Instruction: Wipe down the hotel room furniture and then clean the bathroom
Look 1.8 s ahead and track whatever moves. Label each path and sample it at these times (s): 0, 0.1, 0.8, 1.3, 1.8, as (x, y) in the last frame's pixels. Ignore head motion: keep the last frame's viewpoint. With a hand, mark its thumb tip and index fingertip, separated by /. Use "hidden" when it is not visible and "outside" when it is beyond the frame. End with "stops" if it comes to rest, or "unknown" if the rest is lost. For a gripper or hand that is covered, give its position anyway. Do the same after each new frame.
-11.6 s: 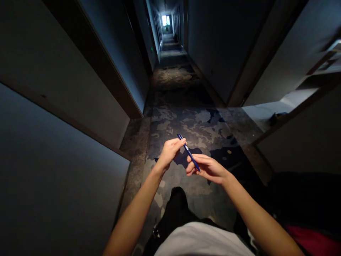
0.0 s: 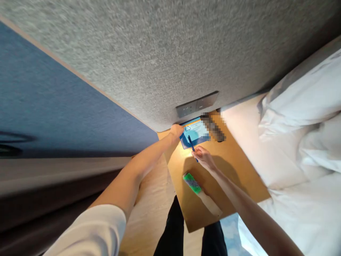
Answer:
blue pen: (193, 148) (189, 143) (183, 139) stops
left hand: (183, 132)/(181, 131) (181, 132)/(181, 133) (179, 135)/(179, 136) (177, 132)/(176, 134) (186, 143)/(184, 148)
right hand: (192, 152)/(195, 154) (189, 148)/(191, 150) (183, 137)/(183, 141) (194, 146)/(192, 142) (201, 176)/(205, 172)

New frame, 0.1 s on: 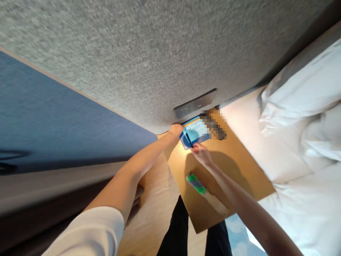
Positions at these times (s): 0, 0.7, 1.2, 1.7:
blue pen: (190, 142) (183, 139) stops
left hand: (181, 132)/(181, 133) (179, 135)/(179, 135) (177, 132)/(175, 134) (187, 143)/(185, 148)
right hand: (190, 148)/(192, 149) (183, 137)/(184, 141) (195, 145)/(192, 141) (205, 175)/(208, 171)

